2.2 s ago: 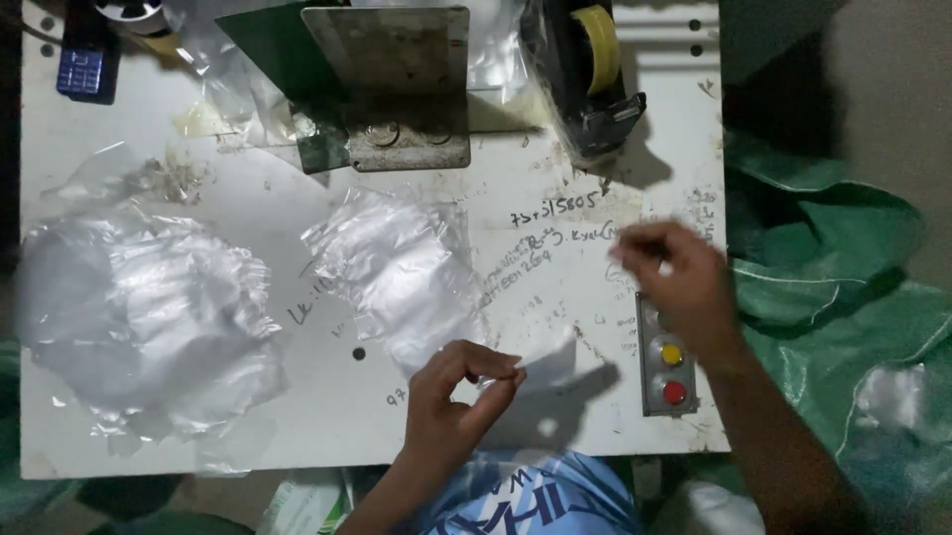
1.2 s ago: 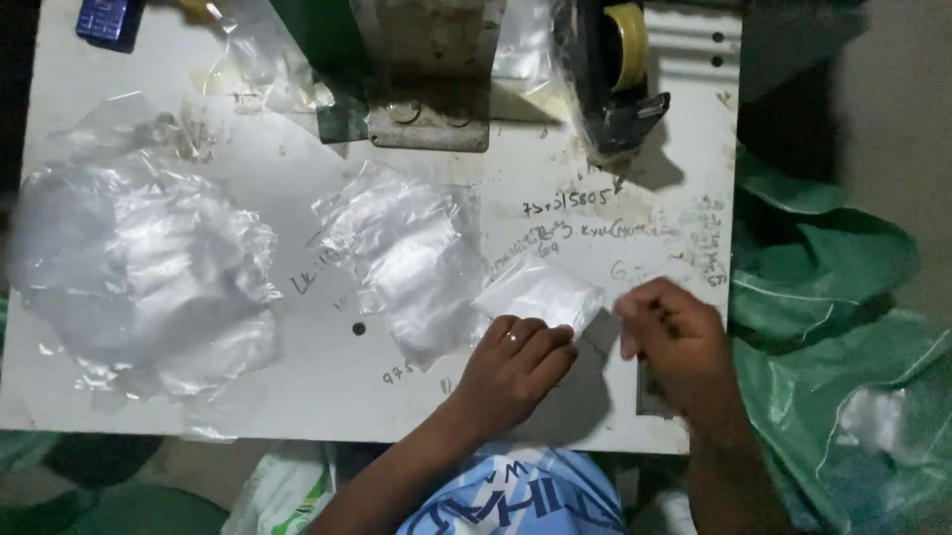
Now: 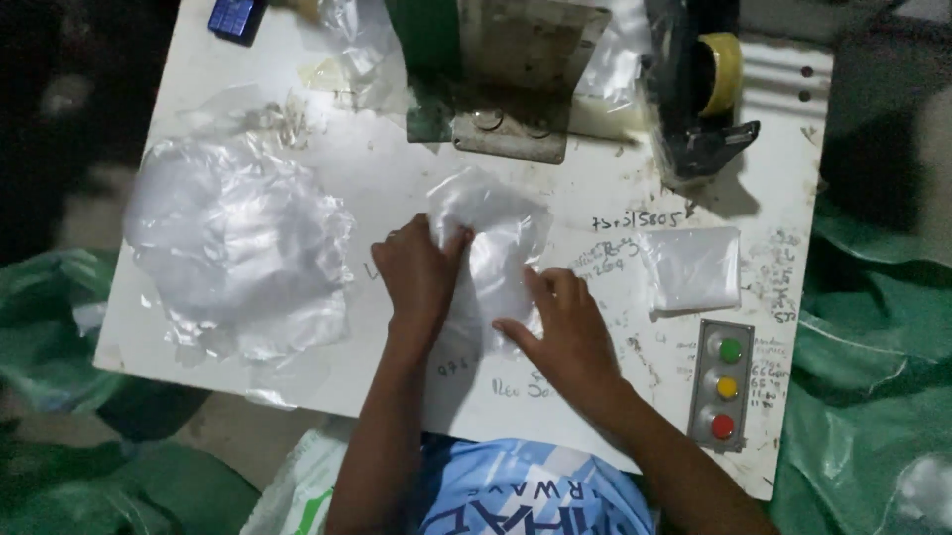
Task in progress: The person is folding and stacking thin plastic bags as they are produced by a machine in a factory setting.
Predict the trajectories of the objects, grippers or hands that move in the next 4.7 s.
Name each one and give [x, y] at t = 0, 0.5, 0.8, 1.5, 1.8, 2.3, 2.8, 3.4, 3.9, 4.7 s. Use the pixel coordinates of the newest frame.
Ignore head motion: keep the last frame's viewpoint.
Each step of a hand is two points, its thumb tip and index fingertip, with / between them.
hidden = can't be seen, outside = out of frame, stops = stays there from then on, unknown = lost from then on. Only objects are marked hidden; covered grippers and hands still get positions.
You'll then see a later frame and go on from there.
bundle of clear plastic bags: [488, 256] [523, 447] [528, 433] [570, 388] [575, 391] [582, 392] [581, 387] [534, 380] [520, 365] [562, 340]
single clear plastic bag: hidden hidden hidden hidden [267, 289] [284, 287] [350, 314] [473, 354] [509, 351] [560, 340]
left hand: [472, 236]/[431, 233] [504, 473]/[517, 460] [503, 427]/[455, 462] [367, 344]/[362, 349] [289, 325]/[281, 320] [297, 299]/[287, 305] [344, 331]/[327, 310] [458, 329]/[471, 358] [530, 359]/[522, 357] [545, 359]/[555, 315]
right hand: [499, 321]/[530, 271] [568, 478]/[560, 476] [540, 474]/[544, 394] [553, 386]/[554, 379] [556, 387]/[566, 364] [565, 388]/[577, 369] [564, 382]/[584, 357] [528, 377]/[540, 362] [529, 377]/[539, 324] [573, 347]/[580, 322]

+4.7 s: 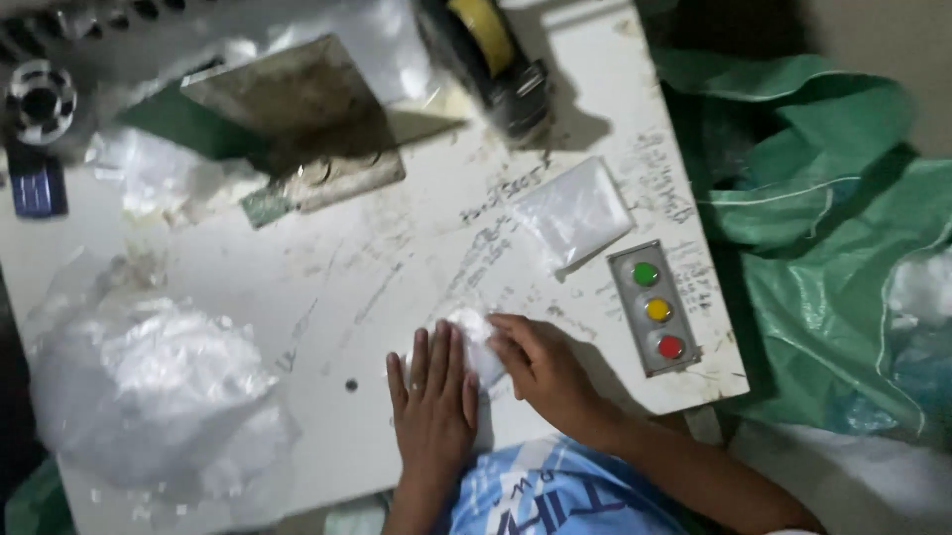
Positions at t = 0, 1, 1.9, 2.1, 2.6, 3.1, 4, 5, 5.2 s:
folded plastic bag packet: [573, 215] [573, 215] [573, 215] [573, 215] [573, 215] [573, 215] [576, 262] hidden hidden
bundle of clear plastic bags: [473, 349] [472, 412] [377, 405] [388, 402] [412, 384] [432, 348] [556, 232] hidden hidden
single clear plastic bag: [473, 349] [472, 412] [378, 404] [389, 401] [412, 384] [431, 348] [556, 233] hidden hidden
left hand: [465, 376]/[453, 331] [447, 392]/[438, 392] [394, 433]/[378, 449] [405, 423]/[393, 442] [438, 406]/[424, 415] [468, 387]/[461, 387] [457, 383]/[455, 370] [450, 361]/[449, 351] [419, 300]/[409, 293]
right hand: [485, 351]/[488, 321] [477, 393]/[478, 381] [510, 58]/[528, 81] [520, 51]/[539, 86] [576, 104]/[589, 112] [475, 370]/[496, 396] [566, 250]/[545, 207] [610, 223]/[606, 195] [432, 320]/[435, 315]

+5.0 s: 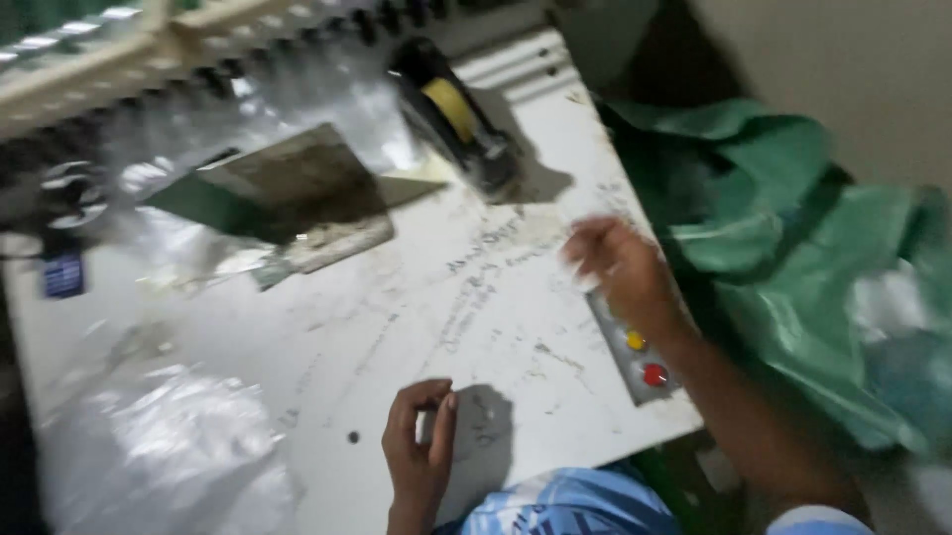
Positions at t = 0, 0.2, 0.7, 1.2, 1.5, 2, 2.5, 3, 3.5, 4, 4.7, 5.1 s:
loose stack of clear plastic bags: hidden hidden [115, 218] [115, 218] [115, 218] [115, 218] [115, 218] [115, 218] [115, 218] [178, 192] [298, 335] [351, 369]
bundle of clear plastic bags: hidden hidden [322, 125] [322, 125] [322, 125] [322, 125] [322, 125] [322, 125] [322, 125] [348, 114] [388, 158] [331, 457]
left hand: [445, 397]/[444, 387] [412, 340]/[403, 335] [389, 312]/[398, 337] [393, 313]/[403, 333] [394, 314]/[402, 332] [396, 314]/[403, 329] [395, 314]/[403, 327] [396, 315]/[405, 327] [247, 302]/[263, 291] [139, 181]/[177, 221] [260, 340]/[267, 320] [382, 383]/[292, 358]
right hand: [577, 259]/[571, 235] [427, 360]/[429, 356] [417, 350]/[418, 358] [411, 355]/[414, 361] [408, 356]/[402, 363] [411, 357]/[408, 362] [414, 357]/[413, 362] [413, 356]/[413, 363] [392, 275]/[413, 233] [359, 96]/[378, 104] [424, 146]/[427, 114] [460, 424]/[479, 403]

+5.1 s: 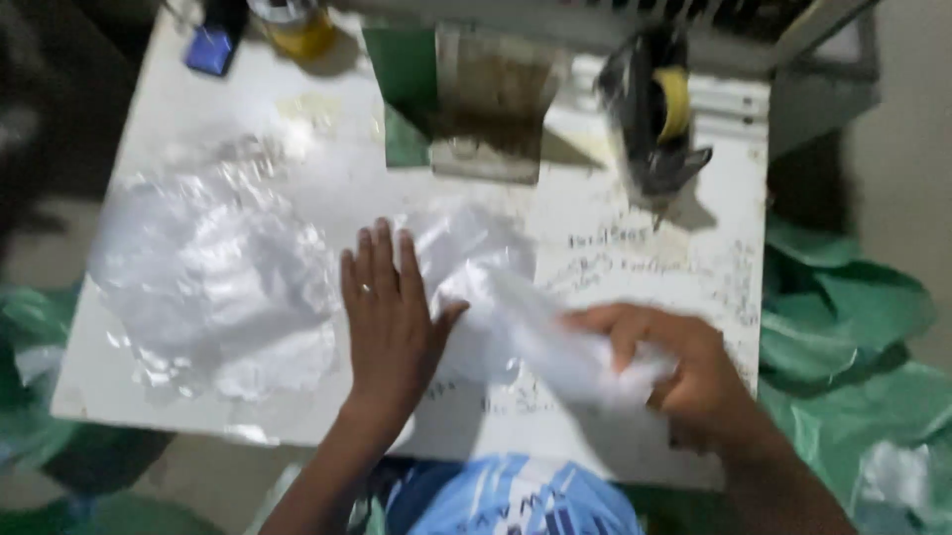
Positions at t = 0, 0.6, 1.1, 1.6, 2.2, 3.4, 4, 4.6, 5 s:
bundle of clear plastic bags: [573, 349] [505, 443] [536, 412] [541, 397] [480, 410] [584, 346] [606, 350] [595, 376] [599, 379]
single clear plastic bag: hidden hidden hidden [268, 347] [410, 390] [572, 350] [584, 360] [572, 399] [577, 404]
left hand: [471, 311]/[414, 243] [484, 433]/[470, 445] [454, 416]/[453, 408] [256, 348]/[268, 357] [429, 399]/[413, 405] [574, 390]/[568, 378] [563, 359]/[570, 337] [563, 381]/[554, 367] [565, 378]/[556, 372]
right hand: [627, 385]/[626, 376] [527, 482]/[522, 436] [534, 414]/[533, 395] [550, 395]/[550, 373] [492, 425]/[483, 381] [604, 384]/[605, 361] [556, 438]/[565, 396] [592, 398]/[582, 377] [587, 387]/[590, 377]

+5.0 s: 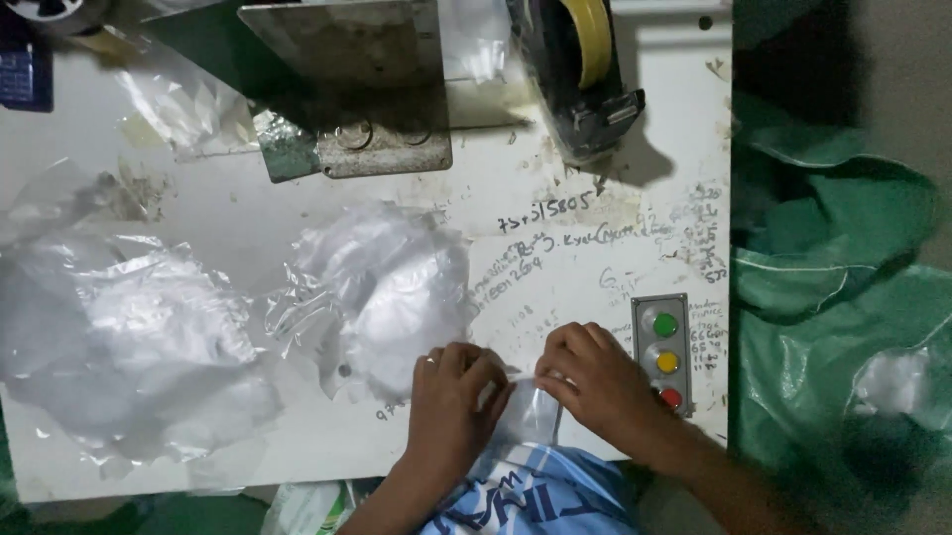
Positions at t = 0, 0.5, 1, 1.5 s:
bundle of clear plastic bags: [527, 409] [510, 332] [506, 331] [516, 311]
single clear plastic bag: [527, 409] [510, 332] [506, 331] [516, 311]
left hand: [510, 385]/[499, 381] [518, 374]/[509, 386] [527, 376]/[517, 386] [538, 362]/[536, 366]
right hand: [538, 385]/[541, 373] [612, 60]/[620, 105] [649, 146]/[650, 165] [564, 343]/[568, 372]

